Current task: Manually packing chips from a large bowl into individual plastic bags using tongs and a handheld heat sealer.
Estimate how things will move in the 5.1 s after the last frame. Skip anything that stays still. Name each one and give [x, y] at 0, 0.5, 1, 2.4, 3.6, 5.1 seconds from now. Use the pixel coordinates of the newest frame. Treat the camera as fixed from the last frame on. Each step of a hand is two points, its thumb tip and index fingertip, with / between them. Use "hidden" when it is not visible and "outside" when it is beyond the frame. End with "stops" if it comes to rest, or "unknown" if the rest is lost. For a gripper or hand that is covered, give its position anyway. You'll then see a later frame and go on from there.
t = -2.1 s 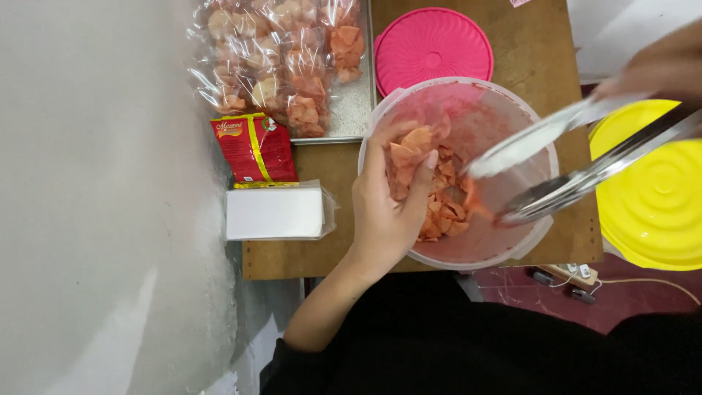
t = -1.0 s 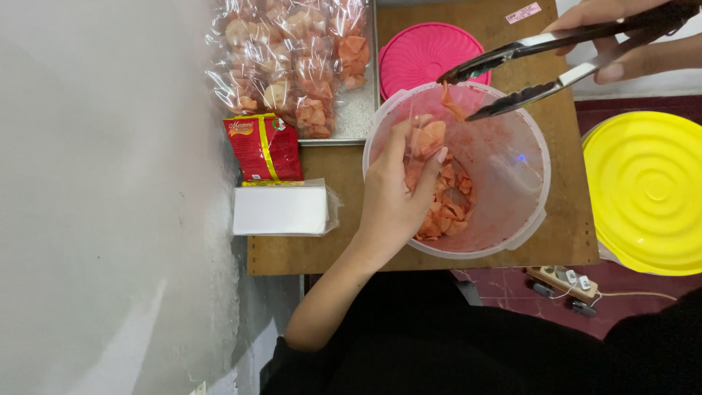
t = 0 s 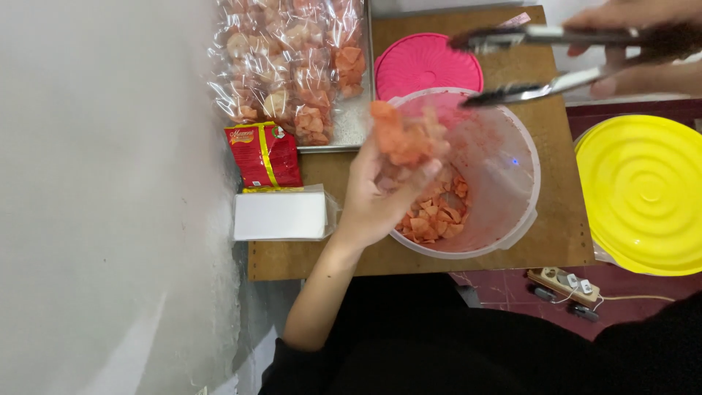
metal tongs: [570, 59] [448, 197] [429, 201] [427, 170] [466, 168] [442, 170]
small clear plastic bag of chips: [408, 143] [410, 161] [412, 166] [392, 147] [393, 151] [396, 152]
left hand: [436, 166]/[425, 126] [435, 177]/[423, 119] [400, 161]/[423, 109] [416, 155]/[385, 117] [413, 159]/[388, 122] [415, 157]/[389, 116]
right hand: [602, 97]/[571, 47] [475, 188]/[462, 172] [441, 195]/[439, 163] [460, 179]/[441, 153] [486, 168]/[500, 156] [475, 164]/[466, 158]

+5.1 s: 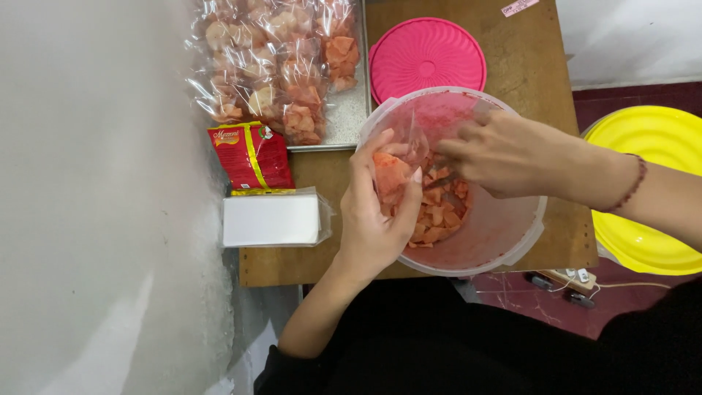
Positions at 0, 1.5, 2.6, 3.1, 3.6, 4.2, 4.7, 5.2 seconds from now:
metal tongs: [444, 176] [597, 81] [557, 137] hidden hidden hidden hidden hidden
small clear plastic bag of chips: [396, 170] [404, 170] [391, 166] stops
left hand: [417, 174]/[388, 130] [417, 177]/[399, 132] [417, 166]/[378, 124] [419, 165]/[383, 126] [418, 165]/[382, 127] [412, 163]/[377, 125] stops
right hand: [480, 169]/[470, 163] [652, 87]/[619, 48] [562, 176]/[552, 130] [457, 153]/[446, 156] [450, 148]/[443, 154] [421, 194]/[399, 175] [424, 187]/[409, 187] [419, 188]/[407, 190]

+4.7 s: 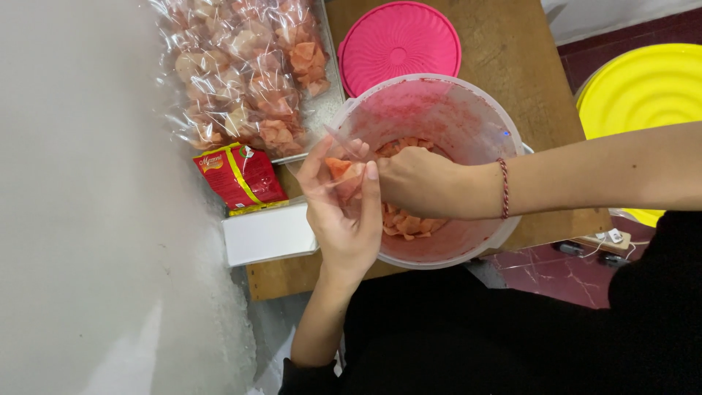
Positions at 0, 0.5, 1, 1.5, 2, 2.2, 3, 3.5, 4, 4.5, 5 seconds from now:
metal tongs: hidden hidden hidden [465, 124] [547, 63] [539, 62] [452, 147] [394, 159] [388, 161] [387, 170] [410, 167]
small clear plastic bag of chips: [346, 173] [347, 174] [346, 174] [347, 173] [371, 177] [370, 179] [327, 182] [335, 177] stops
left hand: [371, 169]/[325, 139] [371, 169]/[327, 140] [370, 168]/[327, 140] [371, 171]/[330, 140] [388, 189]/[362, 139] [388, 192]/[369, 145] [348, 179]/[317, 132] [362, 172]/[319, 139] [356, 173]/[314, 143] stops
right hand: [410, 182]/[396, 185] [405, 184]/[393, 188] [411, 176]/[391, 184] [483, 136]/[478, 123] [613, 65]/[573, 21] [595, 70]/[560, 28] [475, 157]/[482, 134] [429, 156]/[423, 151] [420, 160]/[418, 160] [405, 169]/[404, 160] [429, 173]/[433, 160]

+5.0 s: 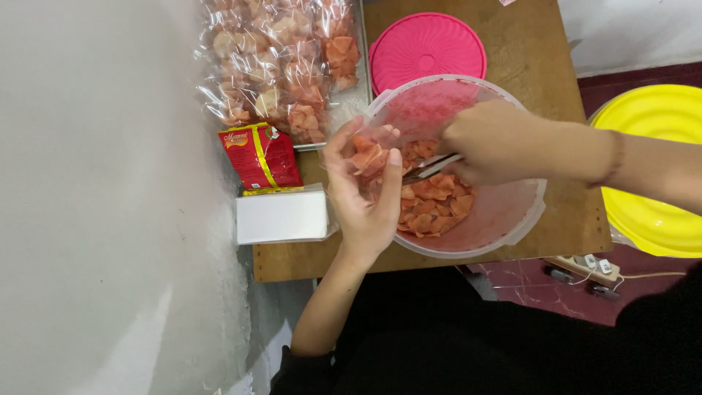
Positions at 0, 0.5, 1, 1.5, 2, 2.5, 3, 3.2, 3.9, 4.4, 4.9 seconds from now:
metal tongs: [434, 166] [596, 67] [564, 82] [557, 103] [442, 168] [465, 163] [497, 156] [584, 103] [596, 65] [431, 184] [449, 153]
small clear plastic bag of chips: [371, 158] [392, 158] [403, 154] [385, 168] [385, 156] [382, 149] [385, 147] [394, 149] [395, 151] [379, 165] [381, 163]
left hand: [393, 155]/[358, 122] [413, 162]/[391, 122] [419, 164]/[401, 120] [415, 177]/[397, 144] [416, 161]/[391, 118] [412, 154]/[389, 112] [409, 154]/[395, 115] [417, 160]/[408, 115] [419, 162]/[411, 115] [386, 144]/[391, 121] [391, 147]/[387, 113]
right hand: [453, 172]/[457, 161] [656, 41]/[677, 64] [611, 103]/[577, 45] [560, 125]/[557, 78] [467, 174]/[470, 163] [440, 174]/[445, 168] [515, 167]/[507, 149] [654, 121]/[624, 66] [635, 107]/[624, 54] [456, 189]/[464, 181] [485, 159]/[475, 150]

